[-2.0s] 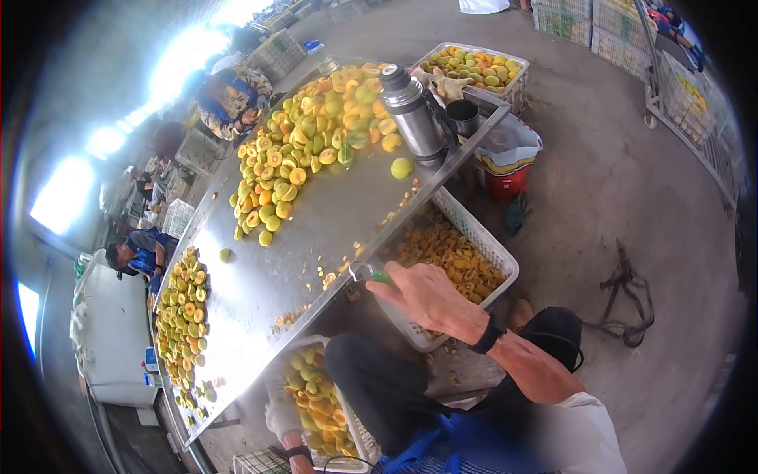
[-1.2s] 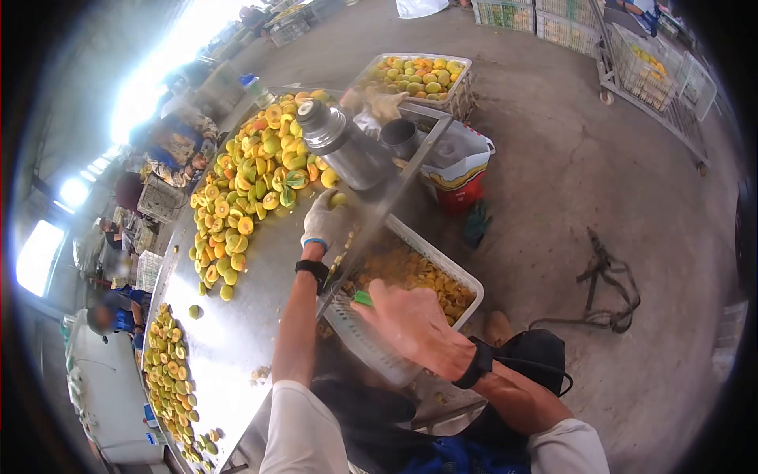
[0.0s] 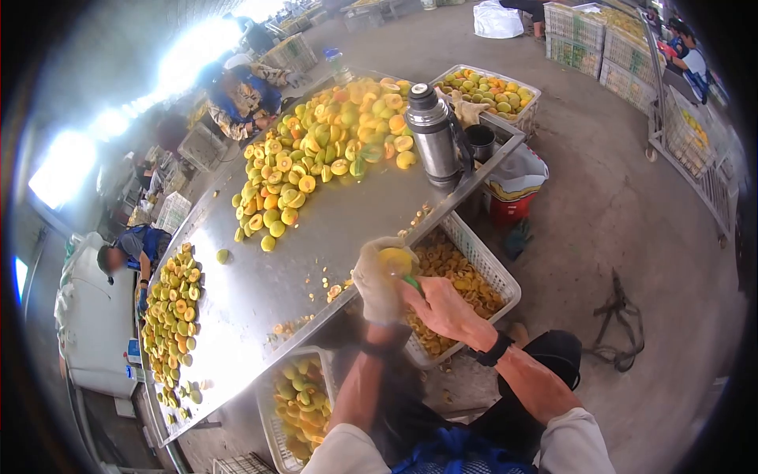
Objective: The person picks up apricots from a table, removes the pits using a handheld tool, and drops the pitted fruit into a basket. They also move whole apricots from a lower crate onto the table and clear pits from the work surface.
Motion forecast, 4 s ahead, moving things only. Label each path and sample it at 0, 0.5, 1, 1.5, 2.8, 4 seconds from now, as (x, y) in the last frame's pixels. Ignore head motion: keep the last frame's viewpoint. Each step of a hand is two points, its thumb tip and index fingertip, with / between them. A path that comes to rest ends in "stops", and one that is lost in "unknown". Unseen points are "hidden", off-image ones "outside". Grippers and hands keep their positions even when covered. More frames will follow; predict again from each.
green-handled pitting tool: (409, 281) (411, 282) (440, 283) (415, 288) (411, 231) (450, 249)
yellow-green apricot half: (394, 261) (408, 258) (272, 352) hidden hidden hidden
left hand: (372, 245)/(399, 243) (383, 232)/(414, 241) (252, 332)/(274, 333) (271, 291)/(268, 288) (317, 192)/(318, 189) (377, 175)/(370, 170)
right hand: (397, 285)/(410, 303) (409, 282)/(429, 317) (436, 291)/(458, 292) (411, 294)/(429, 290) (407, 236)/(412, 221) (447, 260)/(455, 225)

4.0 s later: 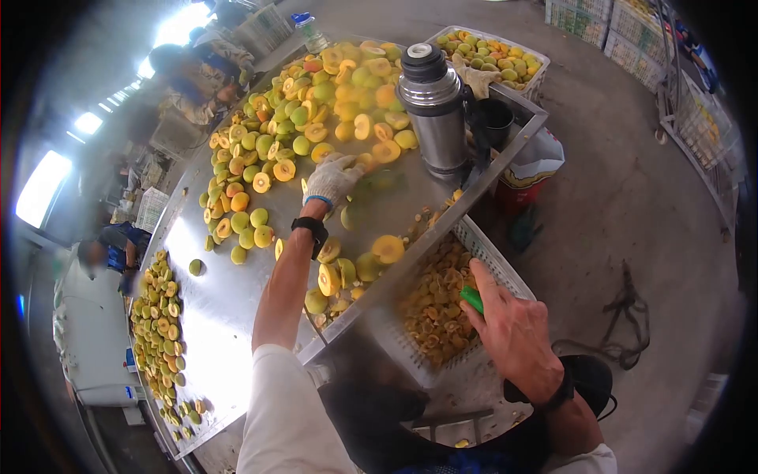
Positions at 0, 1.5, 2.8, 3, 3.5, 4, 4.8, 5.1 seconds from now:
green-handled pitting tool: (470, 296) (463, 326) (434, 324) (426, 329) (446, 339) (431, 365) (413, 358) (412, 362)
yellow apricot half: hidden (326, 295) (326, 295) (326, 295) (333, 288) (394, 348) (387, 340) (387, 348)
left hand: (360, 167)/(351, 159) (310, 449)/(305, 431) (283, 397)/(281, 394) (294, 414)/(294, 407) (341, 304)/(327, 282) (402, 378)/(390, 337) (340, 335)/(388, 312) (335, 343)/(390, 323)
right hand: (465, 308)/(478, 262) (457, 335)/(460, 304) (428, 333)/(440, 317) (423, 339)/(444, 332) (445, 350)/(468, 342) (414, 388)/(425, 353) (411, 369)/(433, 362) (408, 373)/(430, 368)

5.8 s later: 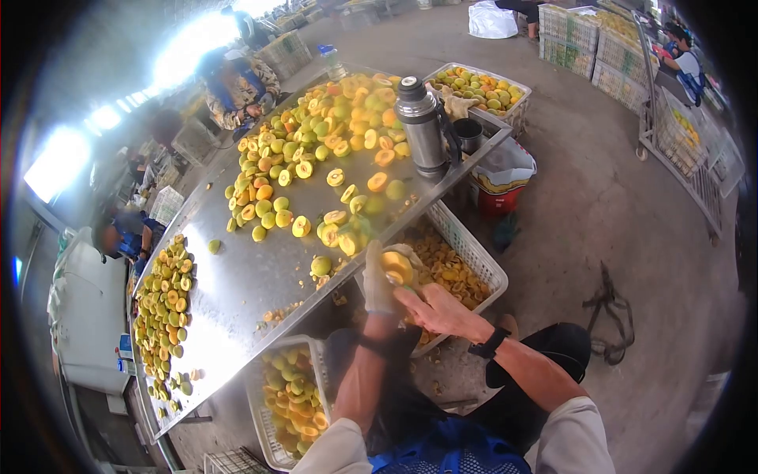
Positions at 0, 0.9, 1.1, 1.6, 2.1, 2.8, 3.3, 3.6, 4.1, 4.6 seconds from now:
green-handled pitting tool: (403, 288) (383, 271) (386, 264) (365, 293) (405, 268) (404, 277) (379, 277) (390, 269) (392, 268) (400, 267)
yellow apricot half: (397, 268) (357, 271) (364, 266) (266, 314) hidden hidden hidden hidden hidden hidden
yellow-orange apricot half: (301, 226) (301, 226) (301, 226) (301, 226) (301, 226) (307, 226) (313, 243) (360, 250) (370, 255) (384, 250)
left hand: (371, 241)/(403, 249) (357, 258)/(363, 251) (345, 258)/(365, 251) (243, 308)/(257, 295) (260, 325)/(256, 320) (310, 224)/(307, 219) (310, 238)/(320, 225) (358, 247)/(361, 231) (339, 243)/(377, 236) (353, 242)/(387, 233)
right hand: (399, 291)/(416, 316) (374, 287)/(377, 257) (374, 280)/(381, 257) (375, 302)/(376, 292) (410, 278)/(421, 273) (404, 286)/(420, 282) (378, 289)/(394, 287) (389, 281)/(405, 281) (385, 278)/(395, 279) (391, 274)/(398, 277)

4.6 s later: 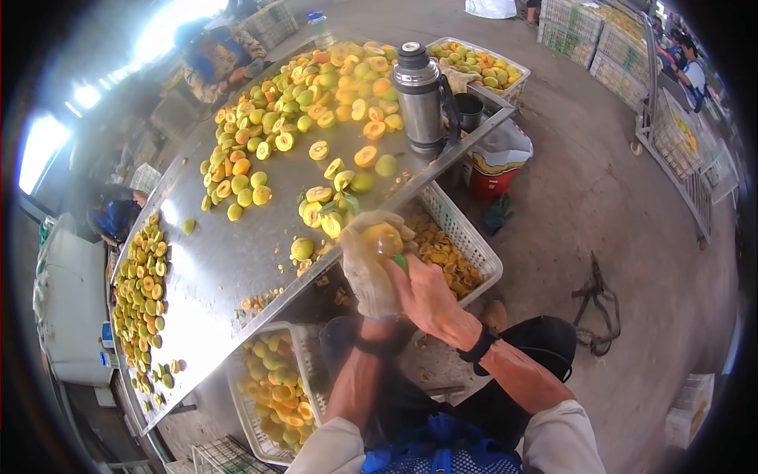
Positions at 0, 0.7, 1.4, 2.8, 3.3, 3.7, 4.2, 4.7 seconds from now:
green-handled pitting tool: (397, 258) (393, 276) (396, 286) (396, 263) (393, 277) (388, 288) (376, 303) (396, 264)
yellow-green apricot half: (303, 249) (303, 249) (303, 249) (376, 254) (373, 261) (374, 273) (362, 257) hidden
left hand: (344, 231)/(383, 220) (349, 213)/(380, 211) (241, 335)/(240, 332) (356, 240)/(387, 231) (336, 238)/(379, 243) (332, 247)/(384, 256) (329, 225)/(366, 234) (233, 342)/(236, 343)
right hand: (387, 268)/(394, 270) (393, 275)/(414, 313) (388, 293)/(413, 294) (388, 276)/(409, 273) (381, 286)/(383, 284) (382, 298)/(376, 292) (372, 310)/(410, 334) (392, 273)/(416, 278)

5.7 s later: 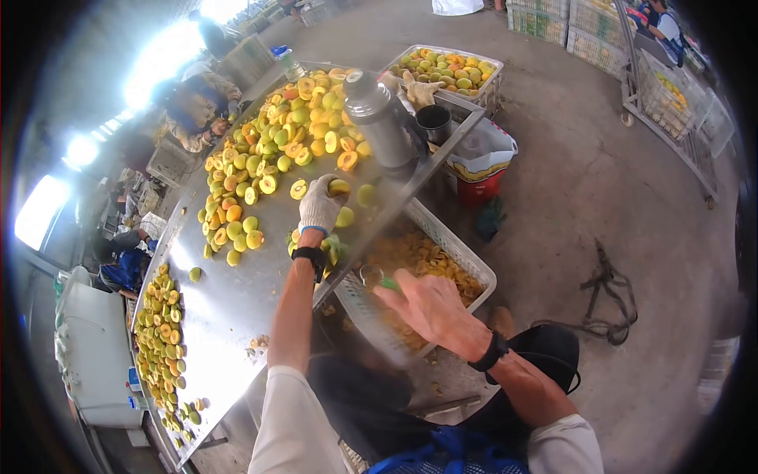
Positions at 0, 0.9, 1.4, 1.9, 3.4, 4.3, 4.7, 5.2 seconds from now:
green-handled pitting tool: (386, 282) (363, 285) (360, 301) (369, 303) (385, 308) (375, 283) (370, 298) (381, 300)
orange apricot half: (339, 188) (311, 300) (312, 305) (350, 307) hidden hidden hidden hidden
yellow-green apricot half: (315, 226) (315, 226) (315, 226) (315, 226) (327, 215) (351, 280) (349, 288) (367, 288)
left hand: (343, 195)/(334, 177) (303, 267)/(339, 254) (305, 280)/(339, 266) (335, 264)/(373, 269) (333, 221)/(323, 208) (339, 262)/(358, 246) (347, 283)/(357, 265) (355, 289)/(366, 271)
right hand: (380, 294)/(405, 294) (356, 296)/(377, 293) (351, 310)/(365, 308) (360, 307)/(387, 343) (381, 319)/(406, 313) (368, 297)/(389, 298) (359, 305)/(367, 305) (369, 312)/(375, 309)

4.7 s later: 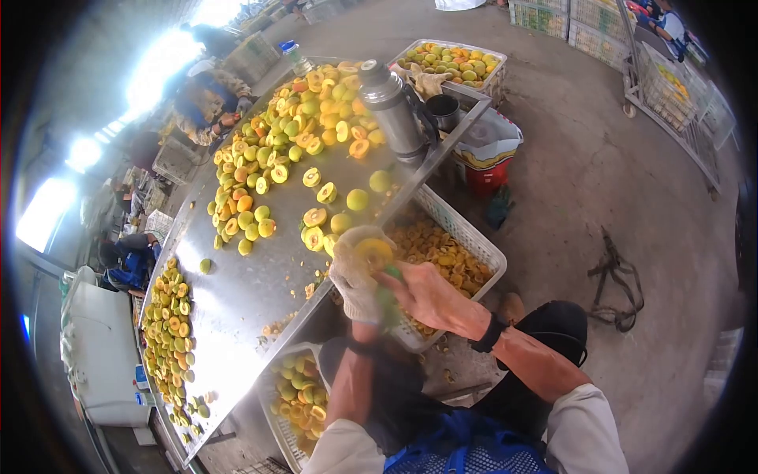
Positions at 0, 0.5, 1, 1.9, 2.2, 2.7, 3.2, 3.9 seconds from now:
green-handled pitting tool: (390, 270) (400, 272) (393, 288) (417, 260) (405, 274) (404, 269) (389, 266) (386, 272)
yellow-green apricot half: (373, 254) (382, 254) (392, 270) hidden hidden hidden hidden hidden
yellow apricot half: (315, 217) (315, 217) (315, 217) (315, 217) (315, 217) (316, 215) (321, 223) (363, 261)
left hand: (368, 255)/(377, 238) (375, 261)/(385, 245) (360, 246)/(393, 246) (255, 359)/(257, 358) (263, 339)/(267, 336) (320, 218)/(309, 213) (322, 226)/(315, 211) (327, 247)/(371, 237)
right hand: (380, 277)/(386, 278) (390, 283)/(395, 282) (385, 291)/(413, 325) (411, 268)/(437, 269) (401, 281)/(426, 279) (399, 277)/(424, 275) (386, 275)/(408, 274) (377, 283)/(394, 280)

